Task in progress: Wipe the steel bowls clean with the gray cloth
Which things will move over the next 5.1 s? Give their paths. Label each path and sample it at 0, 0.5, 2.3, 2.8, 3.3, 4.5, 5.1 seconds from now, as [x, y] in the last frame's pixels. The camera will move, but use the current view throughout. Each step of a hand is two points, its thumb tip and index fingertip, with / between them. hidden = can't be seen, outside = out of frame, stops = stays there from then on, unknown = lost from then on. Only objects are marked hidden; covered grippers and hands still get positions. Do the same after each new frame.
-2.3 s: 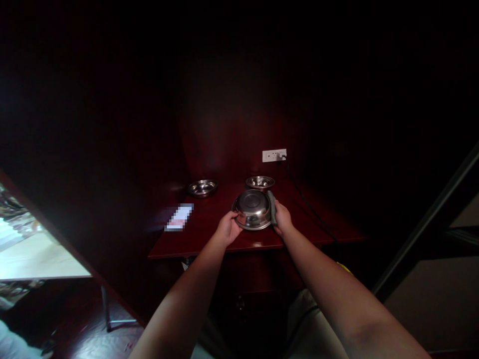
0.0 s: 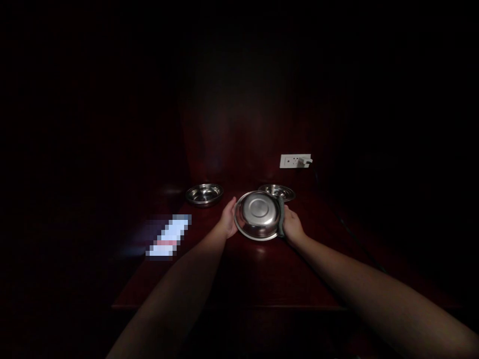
left hand: [236, 198]/[248, 202] [235, 201]/[237, 205] [236, 201]/[246, 207] [243, 204]/[249, 205] stops
right hand: [283, 204]/[278, 215] [276, 200]/[270, 211] [286, 195]/[279, 203] [284, 196]/[278, 207] [280, 199]/[274, 210] stops

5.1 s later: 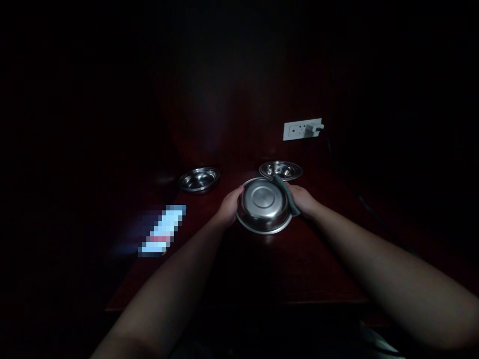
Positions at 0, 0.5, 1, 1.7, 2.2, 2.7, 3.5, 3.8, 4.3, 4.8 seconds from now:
deep steel bowl: [264, 205] [265, 206] [264, 205] [264, 206] [265, 206] [264, 204] [268, 197] [271, 187] [265, 190] [266, 193]
gray cloth: [288, 196] [289, 196] [289, 196] [289, 197] [289, 197] [289, 195] [294, 188] [298, 185] [292, 189] [294, 190]
right hand: [280, 180]/[277, 193] [281, 180]/[279, 193] [281, 180]/[277, 195] [281, 180]/[275, 193] [281, 180]/[275, 194] [281, 180]/[276, 192] [291, 173]/[284, 184] [299, 169]/[290, 180] [291, 173]/[285, 188] [290, 174]/[285, 188]

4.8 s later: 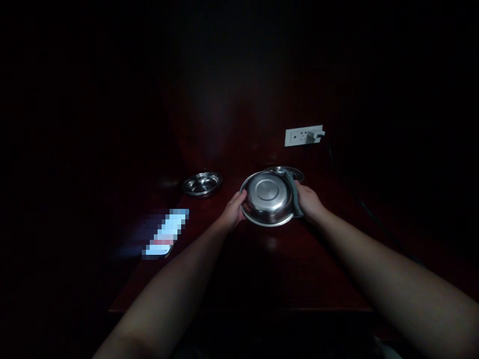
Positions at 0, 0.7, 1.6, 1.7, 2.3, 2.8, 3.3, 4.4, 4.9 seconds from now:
deep steel bowl: [267, 197] [268, 201] [267, 203] [268, 205] [265, 207] [265, 209] [266, 213] stops
gray cloth: [295, 194] [295, 197] [293, 200] [294, 200] [292, 200] [290, 201] [291, 204] stops
right hand: [291, 178]/[286, 192] [290, 180]/[284, 193] [287, 183]/[280, 196] [286, 183]/[280, 196] [285, 183]/[279, 197] [283, 184]/[279, 199] [281, 186]/[279, 200] [281, 184]/[272, 197] [280, 187]/[272, 198]

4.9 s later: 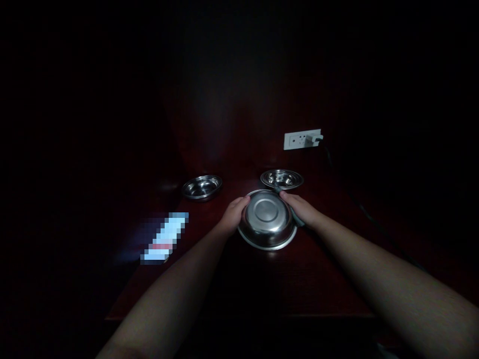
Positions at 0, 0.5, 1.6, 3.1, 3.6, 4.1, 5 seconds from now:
deep steel bowl: [267, 219] [268, 220] [272, 195] [270, 207] [269, 198] [267, 208] [268, 235]
gray cloth: [293, 211] [292, 206] [300, 194] [297, 199] [296, 200] [292, 202] [291, 213]
right hand: [280, 192]/[272, 202] [284, 188]/[274, 199] [302, 179]/[294, 185] [292, 182]/[287, 190] [296, 181]/[286, 188] [289, 185]/[282, 195] [275, 198]/[270, 205]

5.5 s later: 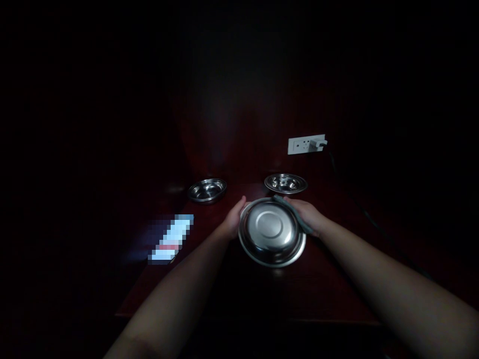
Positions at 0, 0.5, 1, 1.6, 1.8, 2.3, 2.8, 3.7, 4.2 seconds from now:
deep steel bowl: [272, 231] [276, 201] [276, 197] [265, 199] [270, 202] [279, 201] [272, 200] stops
gray cloth: [295, 214] [306, 200] [292, 203] [272, 218] [269, 232] [266, 227] [268, 220] stops
left hand: [247, 197]/[260, 209] [248, 200]/[259, 205] [258, 210]/[262, 201] [260, 213]/[262, 200] [262, 217]/[263, 204] [261, 212]/[264, 204] [264, 215]/[266, 206] [262, 211]/[265, 206] [262, 208]/[265, 207]
right hand: [282, 197]/[276, 204] [306, 181]/[296, 186] [299, 192]/[292, 199] [276, 212]/[268, 214] [267, 218]/[274, 226] [266, 225]/[269, 228] [262, 235]/[262, 219] [269, 231]/[263, 226] [269, 229]/[263, 226]

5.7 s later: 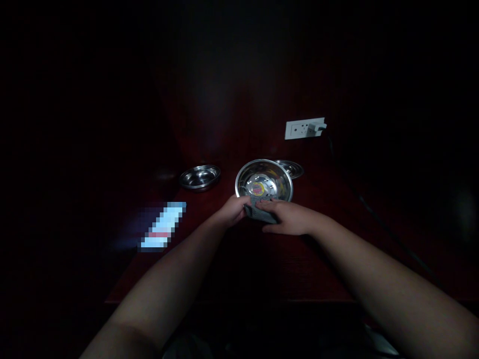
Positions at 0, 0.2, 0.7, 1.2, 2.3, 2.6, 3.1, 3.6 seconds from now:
left hand: [252, 205]/[258, 198] [251, 206]/[257, 198] [255, 197]/[262, 194] [257, 195]/[263, 195] [258, 194]/[262, 190] [260, 197]/[256, 188] [257, 197]/[252, 187] [249, 194]/[252, 187]
right hand: [263, 231]/[252, 206] [265, 231]/[259, 207] [265, 217]/[260, 209] [264, 219]/[253, 199] [268, 211]/[262, 215] [266, 211]/[257, 209] [262, 223]/[261, 211] [271, 218]/[256, 201]

